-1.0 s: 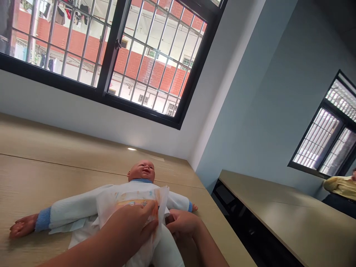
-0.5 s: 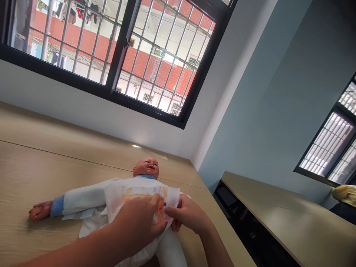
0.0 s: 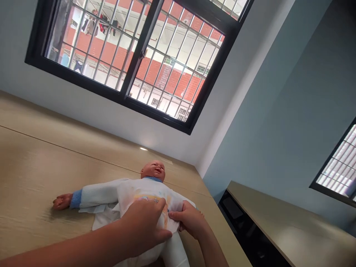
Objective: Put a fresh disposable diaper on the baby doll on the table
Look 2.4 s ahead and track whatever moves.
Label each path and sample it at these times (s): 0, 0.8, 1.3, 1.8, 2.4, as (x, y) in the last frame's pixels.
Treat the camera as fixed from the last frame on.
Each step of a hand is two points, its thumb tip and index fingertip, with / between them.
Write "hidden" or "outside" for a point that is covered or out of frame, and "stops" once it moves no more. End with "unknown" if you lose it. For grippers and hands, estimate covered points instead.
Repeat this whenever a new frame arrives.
white disposable diaper: (146, 220) (138, 230) (135, 217) (136, 218) (139, 219)
right hand: (168, 214)/(170, 215) (134, 180)/(136, 183) (125, 201)/(120, 196) (130, 201)/(132, 199) (133, 197)/(133, 197)

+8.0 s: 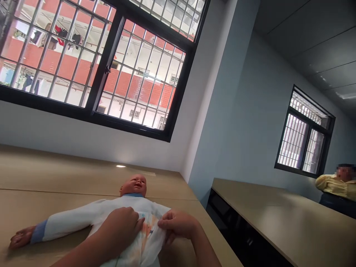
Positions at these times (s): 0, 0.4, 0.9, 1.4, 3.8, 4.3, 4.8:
white disposable diaper: (136, 243) (126, 251) (126, 253) (124, 250) (109, 266) (117, 254) (119, 251)
right hand: (157, 221)/(159, 231) (152, 216)/(150, 214) (150, 212)/(155, 211) (158, 246)/(159, 237) (145, 221)/(144, 220) (151, 225)/(147, 226) (152, 236)/(151, 231)

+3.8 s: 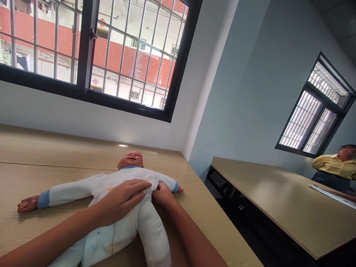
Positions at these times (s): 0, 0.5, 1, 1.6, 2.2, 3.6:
white disposable diaper: (116, 223) (122, 214) (123, 213) (116, 207) (116, 217) (128, 205)
left hand: (145, 193)/(151, 190) (151, 192)/(159, 192) (148, 190)/(145, 196) (145, 185)/(143, 189) (150, 191)/(151, 192) unknown
right hand: (147, 191)/(145, 190) (153, 194)/(149, 194) (153, 202)/(152, 198) (164, 198)/(161, 191) (158, 194)/(158, 185) (161, 201)/(161, 192)

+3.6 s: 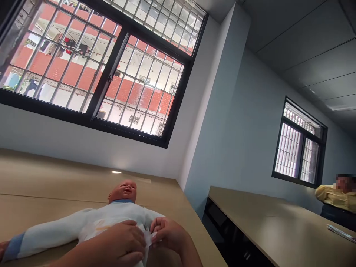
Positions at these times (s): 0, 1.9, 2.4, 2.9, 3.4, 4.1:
white disposable diaper: (114, 248) (102, 263) outside (100, 259) (100, 259) (108, 251)

